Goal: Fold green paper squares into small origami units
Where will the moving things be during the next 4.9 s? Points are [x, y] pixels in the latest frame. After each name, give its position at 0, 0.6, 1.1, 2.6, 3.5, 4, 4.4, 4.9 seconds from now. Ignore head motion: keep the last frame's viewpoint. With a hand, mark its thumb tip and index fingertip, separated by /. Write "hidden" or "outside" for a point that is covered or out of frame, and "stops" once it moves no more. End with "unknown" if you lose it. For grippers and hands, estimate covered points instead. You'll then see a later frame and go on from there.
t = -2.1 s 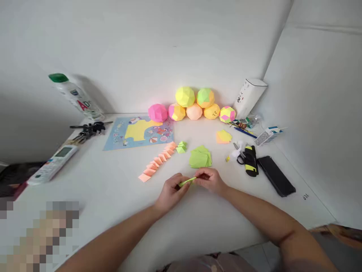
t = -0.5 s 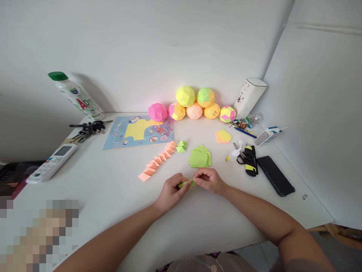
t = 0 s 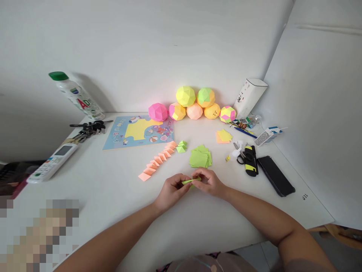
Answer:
green origami paper: [190, 181] [191, 183] [192, 186] [193, 186] [194, 186] [192, 186] [193, 188] [192, 184]
left hand: [191, 183]/[190, 183] [190, 182]/[191, 179] [190, 183]/[189, 179] [185, 175]/[182, 181] [185, 178]/[183, 182] [188, 179]/[186, 183] [190, 183]/[189, 185] [188, 180]/[185, 183]

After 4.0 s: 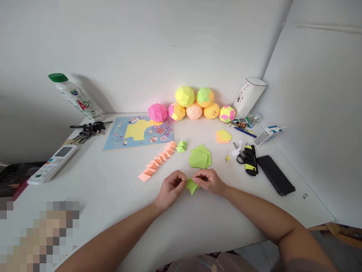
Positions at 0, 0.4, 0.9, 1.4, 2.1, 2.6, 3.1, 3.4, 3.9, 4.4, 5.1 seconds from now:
left hand: [188, 179]/[185, 183] [190, 183]/[189, 185] [188, 180]/[184, 183] [183, 175]/[181, 178] [186, 175]/[184, 172] [186, 179]/[186, 176] [188, 181]/[189, 174] [189, 181]/[190, 175] stops
right hand: [194, 180]/[194, 184] [193, 184]/[193, 185] [197, 178]/[199, 179] [196, 176]/[197, 180] [197, 175]/[195, 173] [195, 180]/[191, 176] stops

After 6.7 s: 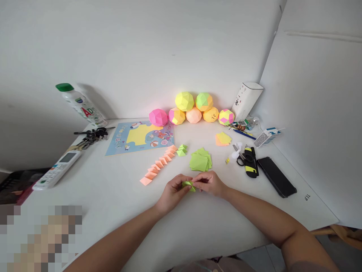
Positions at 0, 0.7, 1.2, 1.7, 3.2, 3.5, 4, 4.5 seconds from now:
right hand: [194, 185]/[192, 184] [194, 185]/[193, 185] [195, 184]/[193, 183] [194, 184]/[193, 183] [192, 187]/[189, 184] [193, 186]/[191, 188] [193, 185]/[196, 192] [195, 186]/[201, 193]

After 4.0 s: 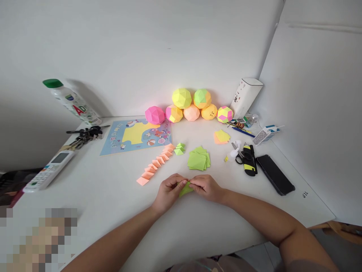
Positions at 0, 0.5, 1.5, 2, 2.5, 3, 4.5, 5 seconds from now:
green origami paper: [186, 189] [188, 189] [189, 191] [192, 187] [191, 190] [188, 178] [187, 181] [189, 184]
left hand: [187, 181]/[188, 184] [188, 184]/[189, 187] [188, 182]/[185, 188] [187, 182]/[182, 190] [187, 182]/[189, 181] [183, 177]/[182, 180] [188, 183]/[184, 184] [187, 183]/[187, 181]
right hand: [191, 185]/[194, 192] [193, 186]/[199, 192] [193, 185]/[196, 190] [197, 182]/[200, 185] [195, 185]/[200, 188] [195, 177]/[192, 173] [192, 183]/[191, 184] [194, 182]/[189, 183]

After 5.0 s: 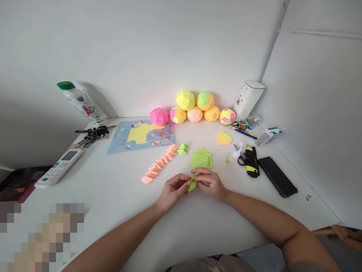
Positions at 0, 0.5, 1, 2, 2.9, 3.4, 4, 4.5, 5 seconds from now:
right hand: [197, 182]/[192, 183] [196, 181]/[195, 180] [196, 183]/[193, 179] [196, 183]/[193, 178] [195, 181]/[192, 176] [195, 183]/[194, 178] [196, 186]/[194, 184] [196, 187]/[189, 185] [193, 189]/[190, 193]

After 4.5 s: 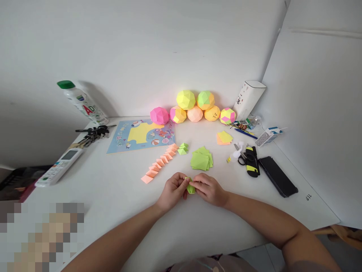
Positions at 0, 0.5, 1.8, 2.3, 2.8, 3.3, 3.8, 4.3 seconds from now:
left hand: [190, 178]/[186, 182] [190, 177]/[187, 181] [190, 180]/[191, 185] [190, 182]/[195, 183] [193, 185]/[195, 183] [191, 183]/[193, 177] [192, 185]/[194, 180] [193, 182]/[189, 190]
right hand: [196, 186]/[189, 184] [194, 188]/[190, 192] [194, 187]/[190, 189] [194, 184]/[193, 187] [194, 182]/[195, 182] [195, 180]/[194, 184] stops

